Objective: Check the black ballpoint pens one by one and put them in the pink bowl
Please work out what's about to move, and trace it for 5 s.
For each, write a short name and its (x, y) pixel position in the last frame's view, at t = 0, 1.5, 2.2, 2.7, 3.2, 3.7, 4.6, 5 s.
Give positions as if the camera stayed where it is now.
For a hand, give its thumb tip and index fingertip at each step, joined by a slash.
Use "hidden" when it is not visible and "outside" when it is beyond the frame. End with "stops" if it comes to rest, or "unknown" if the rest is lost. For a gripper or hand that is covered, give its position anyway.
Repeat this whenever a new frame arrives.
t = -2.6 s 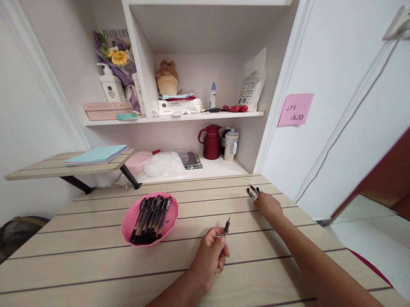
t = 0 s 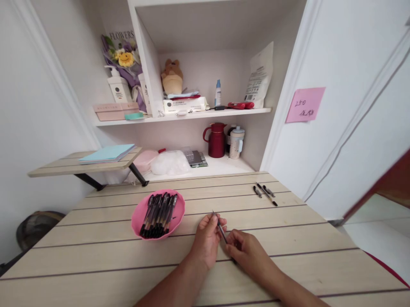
black ballpoint pen: (222, 231) (261, 195) (259, 195) (258, 193) (260, 195) stops
black ballpoint pen: hidden hidden hidden hidden hidden hidden (208, 228) (217, 234)
clear and black pen cap: hidden hidden hidden hidden hidden hidden (212, 210) (220, 220)
left hand: (216, 217)/(218, 217) (224, 223)/(224, 220) (224, 224)/(224, 220) (224, 224)/(224, 220) (224, 224)/(224, 221) (181, 210)/(182, 205) (213, 225)/(212, 226) (222, 231)/(222, 225)
right hand: (229, 246)/(235, 251) (266, 204)/(267, 210) (265, 203)/(265, 206) (263, 200)/(264, 203) (268, 203)/(271, 208) (225, 232)/(226, 237) (217, 206)/(209, 209) (220, 207)/(215, 213)

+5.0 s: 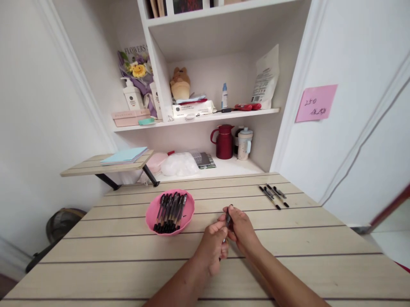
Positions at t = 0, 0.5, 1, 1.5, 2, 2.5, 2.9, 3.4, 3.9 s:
clear and black pen cap: (229, 216) (230, 215) (248, 198) (259, 191) stops
silver pen tip cone: hidden hidden (228, 214) (233, 217) (231, 211) (231, 212) (230, 213) (230, 216) (257, 207)
left hand: (231, 227)/(231, 222) (233, 232)/(233, 221) (229, 233)/(229, 223) stops
right hand: (229, 205)/(224, 211) (234, 203)/(228, 206) (247, 202)/(248, 203) (261, 195)/(261, 197) (232, 207)/(231, 217) (230, 211)/(229, 219) (233, 210)/(230, 215) (231, 210)/(231, 216) (257, 207)/(259, 209)

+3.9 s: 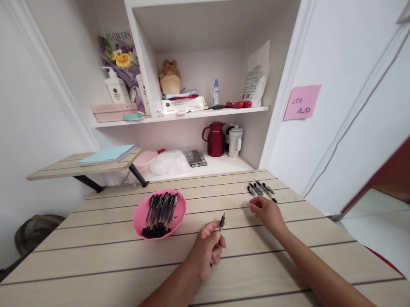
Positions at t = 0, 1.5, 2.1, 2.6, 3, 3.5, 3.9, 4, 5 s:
black ballpoint pen: (218, 237) (215, 230) (249, 199) (253, 196) stops
left hand: (223, 234)/(223, 226) (213, 225)/(213, 223) (212, 225)/(214, 218) (213, 225)/(215, 219) (213, 225)/(216, 220) (198, 214)/(200, 209) (157, 216)/(158, 217) (157, 216)/(158, 217) (235, 232)/(234, 223)
right hand: (248, 204)/(250, 206) (226, 234)/(232, 242) (258, 208)/(257, 210) (260, 204)/(259, 206) (260, 203)/(259, 205) (225, 222)/(225, 225) (218, 229)/(219, 231) (218, 229)/(219, 232) (232, 207)/(225, 211)

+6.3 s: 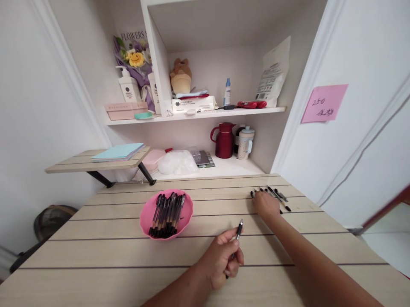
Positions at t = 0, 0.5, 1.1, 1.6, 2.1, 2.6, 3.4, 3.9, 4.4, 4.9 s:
black ballpoint pen: (235, 245) (232, 243) (232, 244) (233, 244) (233, 242) (233, 242) (234, 244) (234, 244) (234, 242) (224, 228)
silver pen tip cone: (242, 221) (236, 215) (236, 218) (237, 217) (237, 216) (236, 216) (263, 210) hidden hidden hidden
left hand: (240, 241)/(242, 232) (237, 238)/(238, 231) (237, 236)/(236, 232) (237, 236)/(237, 231) (236, 235)/(237, 231) (236, 235)/(236, 230) (238, 238)/(241, 232) (239, 240)/(242, 232) (238, 238)/(241, 231) (223, 225)/(223, 224)
right hand: (255, 199)/(255, 201) (238, 211)/(237, 221) (237, 213)/(238, 225) (238, 215)/(235, 219) (241, 214)/(236, 219) (240, 216)/(235, 218) (263, 211)/(262, 212) (261, 206)/(264, 208) (259, 203)/(262, 208) (233, 247)/(232, 238)

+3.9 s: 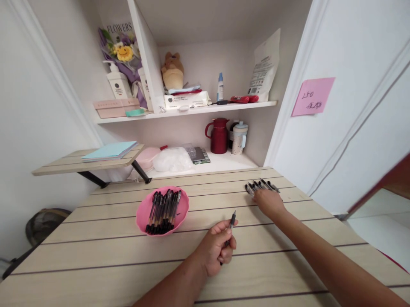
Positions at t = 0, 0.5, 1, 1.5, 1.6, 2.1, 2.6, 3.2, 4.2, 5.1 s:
black ballpoint pen: (229, 235) (229, 234) (219, 220) (234, 203) (244, 198) (250, 196) stops
black ballpoint pen: hidden hidden hidden hidden hidden hidden hidden hidden (175, 192) (226, 229)
clear and black pen cap: hidden hidden hidden hidden hidden hidden hidden hidden (178, 181) (231, 211)
left hand: (234, 231)/(236, 223) (232, 229)/(236, 223) (218, 218)/(218, 217) (218, 219)/(221, 210) (219, 219)/(222, 212) (220, 220)/(223, 215) (221, 220)/(224, 215) (224, 219)/(226, 216) (177, 201)/(177, 206) (231, 229)/(232, 232)
right hand: (254, 198)/(258, 200) (253, 196)/(256, 200) (228, 239)/(227, 230) (245, 215)/(244, 219) (251, 209)/(251, 212) (255, 206)/(257, 208) (254, 205)/(257, 208) (241, 210)/(243, 216) (217, 225)/(217, 232) (228, 210)/(225, 218)

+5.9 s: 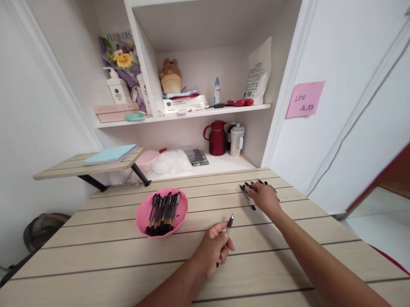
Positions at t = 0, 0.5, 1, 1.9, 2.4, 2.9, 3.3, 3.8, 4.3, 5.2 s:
clear and black pen cap: (251, 186) (236, 188) (239, 190) stops
silver pen tip cone: (233, 216) (233, 216) (232, 215) (230, 214) (230, 215) (227, 213) (227, 212) (227, 211) (227, 213) (242, 198)
left hand: (232, 234)/(232, 224) (230, 234)/(233, 225) (230, 233)/(232, 227) (229, 231)/(231, 226) (229, 232)/(231, 227) (227, 229)/(228, 224) stops
right hand: (248, 190)/(249, 191) (240, 191)/(239, 192) (251, 190)/(249, 192) (243, 193)/(247, 196) (241, 193)/(244, 195) (225, 206)/(228, 217) (227, 207)/(228, 216) (227, 209)/(226, 215) unknown

